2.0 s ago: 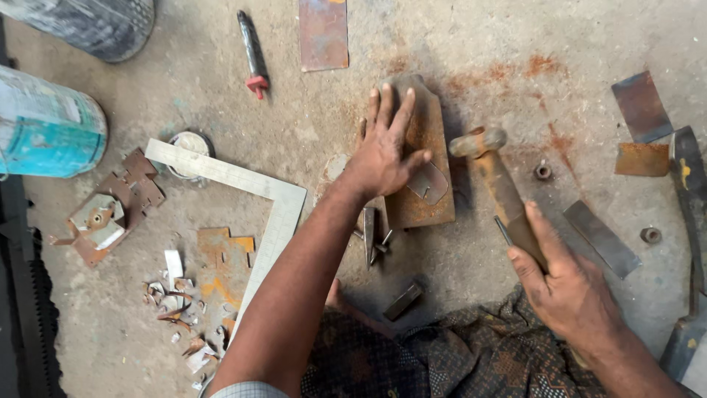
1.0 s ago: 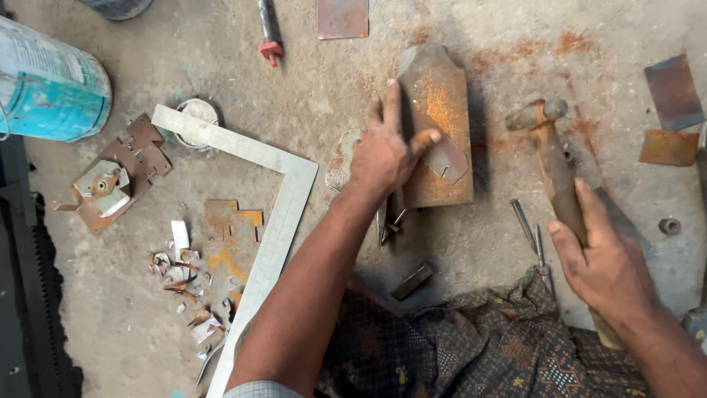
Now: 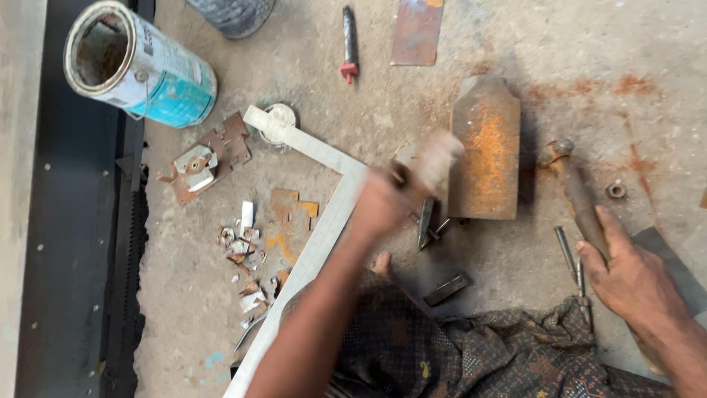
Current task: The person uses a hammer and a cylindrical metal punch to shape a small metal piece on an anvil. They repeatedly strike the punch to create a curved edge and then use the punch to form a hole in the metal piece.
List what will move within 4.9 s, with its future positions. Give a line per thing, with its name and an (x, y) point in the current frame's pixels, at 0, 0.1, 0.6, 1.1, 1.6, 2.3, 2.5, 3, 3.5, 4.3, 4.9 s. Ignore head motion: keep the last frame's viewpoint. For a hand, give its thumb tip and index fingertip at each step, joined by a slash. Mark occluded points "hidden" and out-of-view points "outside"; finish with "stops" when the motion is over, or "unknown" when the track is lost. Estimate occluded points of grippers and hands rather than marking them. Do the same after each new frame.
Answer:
ball-peen hammer with wooden handle: (589, 221) (587, 221) (589, 231) (595, 229) (574, 222) (574, 224) (591, 217) (639, 281) (568, 313) (592, 296) (606, 344)
grey slotted metal plate with rounded end: (433, 160) (356, 129) (293, 113) (369, 125) (468, 177) stops
thick tapered steel punch: (425, 222) (425, 222) (425, 222) (425, 222) (429, 216) (434, 209) (433, 203) (466, 172) (374, 141) (473, 184) (484, 181)
left hand: (432, 188)/(408, 173) (380, 148)/(369, 139) (332, 139)/(362, 125) (394, 158)/(435, 151) (470, 196)/(457, 196) (431, 220)/(420, 220) (436, 203)/(428, 213) (481, 187)/(479, 169) (382, 139)/(383, 133) (487, 207)/(482, 194) (495, 203)/(487, 185)
right hand: (582, 249)/(608, 215) (584, 249)/(612, 214) (620, 266)/(642, 236) (620, 264)/(642, 222) (587, 259)/(606, 217) (583, 256)/(605, 215) (600, 253)/(623, 218) (659, 345)/(664, 315) (594, 373)/(575, 354) (606, 358)/(597, 335) outside/(641, 379)

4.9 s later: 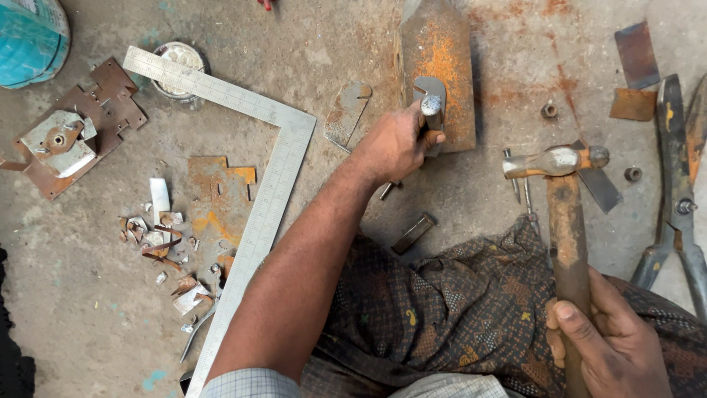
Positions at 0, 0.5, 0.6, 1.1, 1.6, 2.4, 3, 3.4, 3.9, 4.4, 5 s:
ball-peen hammer with wooden handle: (568, 243) (614, 237) (674, 249) (569, 250) (540, 251) (517, 241) (519, 233) (521, 224) stops
grey slotted metal plate with rounded end: (430, 105) (430, 105) (430, 105) (430, 105) (430, 105) (430, 105) (430, 105) (500, 109) (593, 46) outside (545, 70)
thick tapered steel punch: (432, 113) (446, 120) (452, 125) (406, 90) (398, 105) (346, 97) (379, 109) (379, 105) (377, 101) (377, 97) (353, 69)
left hand: (442, 136)/(431, 120) (449, 133)/(439, 125) (445, 136)/(440, 125) (424, 118)/(418, 111) (416, 125)/(410, 125) (365, 106)/(365, 98) (394, 124)/(392, 118) (393, 119)/(389, 112) (388, 115)/(389, 102) (387, 110)/(388, 97) (376, 81)/(372, 72)
right hand: (566, 305)/(569, 270) (595, 315)/(608, 277) (611, 304)/(628, 281) (556, 307)/(587, 261) (542, 311)/(563, 273) (519, 291)/(520, 266) (428, 168)/(428, 179) (517, 156)/(521, 154) (633, 102)/(634, 90) outside (593, 102)/(586, 95)

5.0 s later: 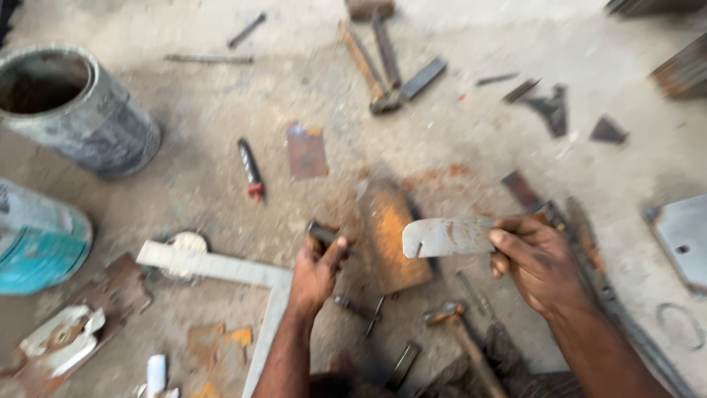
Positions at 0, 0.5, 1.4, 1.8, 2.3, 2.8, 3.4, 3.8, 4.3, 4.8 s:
ball-peen hammer with wooden handle: (471, 352) (471, 352) (493, 378) (504, 362) (480, 318) outside outside stops
grey slotted metal plate with rounded end: (450, 237) (402, 264) (399, 264) (399, 264) (399, 264) (399, 264) (399, 264) (394, 260) (473, 282) (541, 263)
thick tapered steel punch: (325, 235) (374, 248) (404, 257) (406, 257) (422, 268) (419, 288) (412, 300) (408, 307) stops
thin cylindrical steel punch: (468, 290) (468, 290) (468, 290) (468, 290) (468, 290) (468, 290) (468, 290) (468, 290) (468, 290) (437, 288)
small rusty metal nut: (476, 240) (476, 240) (476, 240) (476, 240) (476, 240) (476, 240) (473, 243) (432, 273) (411, 278) (392, 282)
left hand: (343, 240)/(340, 233) (391, 265)/(385, 259) (408, 271)/(402, 261) (409, 272)/(402, 262) (414, 280)/(410, 261) (408, 313)/(403, 306) (405, 318)/(394, 317) (366, 264)/(355, 266) (456, 288)/(444, 283) (450, 295)/(432, 305)
right hand: (499, 236)/(493, 231) (427, 266)/(429, 264) outside outside/(522, 394) outside/(500, 330) outside (470, 254)/(471, 238) (429, 290)/(427, 271) (469, 307)/(465, 299) (536, 261)/(532, 258)

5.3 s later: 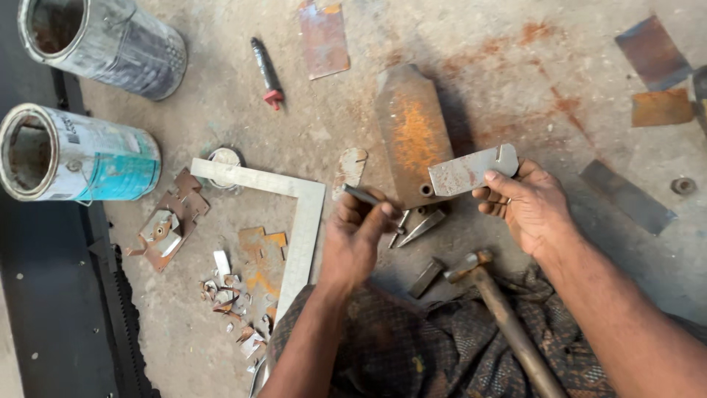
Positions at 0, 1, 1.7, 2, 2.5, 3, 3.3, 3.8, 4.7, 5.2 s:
ball-peen hammer with wooden handle: (506, 323) (506, 323) (506, 323) (524, 316) (556, 268) (578, 212) (578, 207) (535, 233) (575, 97) (572, 143)
grey slotted metal plate with rounded end: (474, 170) (454, 174) (456, 175) (456, 175) (456, 175) (456, 175) (456, 175) (456, 175) (491, 158) (499, 183)
thin cylindrical steel punch: (367, 199) (417, 183) (424, 177) (433, 170) (448, 158) (455, 156) (459, 155) (456, 155) (466, 173) (407, 152)
left hand: (393, 207)/(392, 203) (434, 190)/(427, 181) (438, 185)/(429, 178) (443, 177)/(431, 173) (444, 175)/(443, 155) (446, 174)/(450, 155) (447, 173)/(451, 157) (446, 170)/(452, 155) (468, 175)/(468, 168) (421, 152)/(424, 156)
right hand: (488, 176)/(491, 167) (485, 177)/(488, 169) (510, 292)/(535, 268) (551, 380)/(572, 332) (602, 337)/(631, 287) (627, 284)/(663, 215) (625, 286)/(650, 227) (600, 289)/(620, 218) (543, 147)/(560, 131) (539, 177)/(557, 166)

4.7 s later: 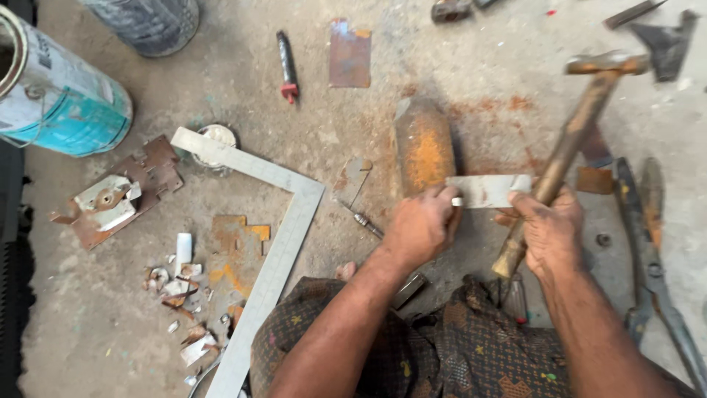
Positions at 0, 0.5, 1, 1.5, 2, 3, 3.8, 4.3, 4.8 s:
ball-peen hammer with wooden handle: (560, 157) (542, 194) (517, 199) (515, 197) (557, 248) (539, 245) (516, 231) (564, 183) (582, 196)
grey slotted metal plate with rounded end: (488, 191) (479, 217) (460, 220) (459, 220) (462, 218) (462, 218) (462, 218) (496, 228) (493, 226)
thin cylindrical steel punch: (455, 203) (413, 174) (423, 184) (428, 188) (438, 194) (440, 193) (440, 199) (458, 205) (427, 185)
left hand: (455, 205)/(454, 200) (423, 177)/(423, 181) (432, 192)/(426, 192) (434, 198)/(426, 196) (423, 214)/(432, 192) (428, 200)/(435, 189) (430, 210)/(434, 201) (459, 210)/(457, 210) (345, 185)/(335, 180)
right hand: (514, 195)/(526, 185) (501, 221)/(514, 215) (481, 224)/(490, 216) (479, 222)/(490, 215) (547, 311)/(574, 287) (544, 296)/(572, 284) (514, 278)/(533, 278) (522, 232)/(537, 223) (541, 238)/(561, 232)

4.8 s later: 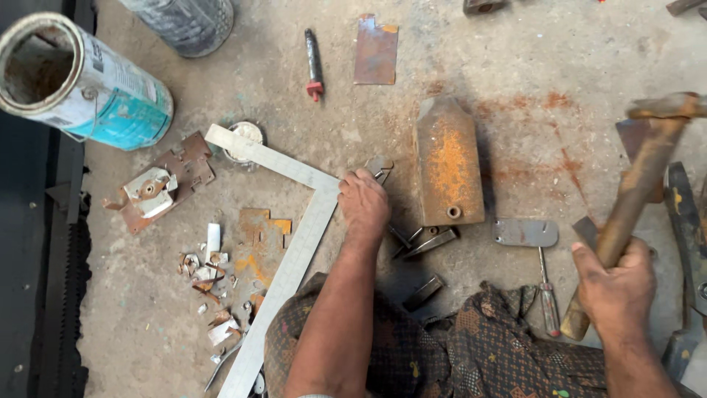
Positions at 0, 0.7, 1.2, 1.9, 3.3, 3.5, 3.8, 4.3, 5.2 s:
ball-peen hammer with wooden handle: (627, 205) (592, 191) (572, 190) (557, 185) hidden (527, 218) (559, 255) (651, 264) (517, 244)
rust-speckled slotted metal plate: (377, 171) (458, 196) (493, 220) (483, 218) hidden hidden (484, 213) stops
thin cylindrical steel punch: (451, 187) (406, 156) (412, 177) (444, 196) hidden hidden (458, 186) (461, 189) (452, 195)
left hand: (370, 182)/(361, 177) (427, 179)/(422, 180) (415, 155)/(424, 175) (453, 205)/(448, 202) (452, 159)/(457, 146) (450, 199)/(457, 184) (453, 198)/(454, 190) (446, 204)/(456, 190) (445, 200)/(449, 189)
right hand: (577, 247)/(601, 242) (540, 251)/(552, 232) (521, 224)/(540, 212) (512, 223)/(530, 209) unknown

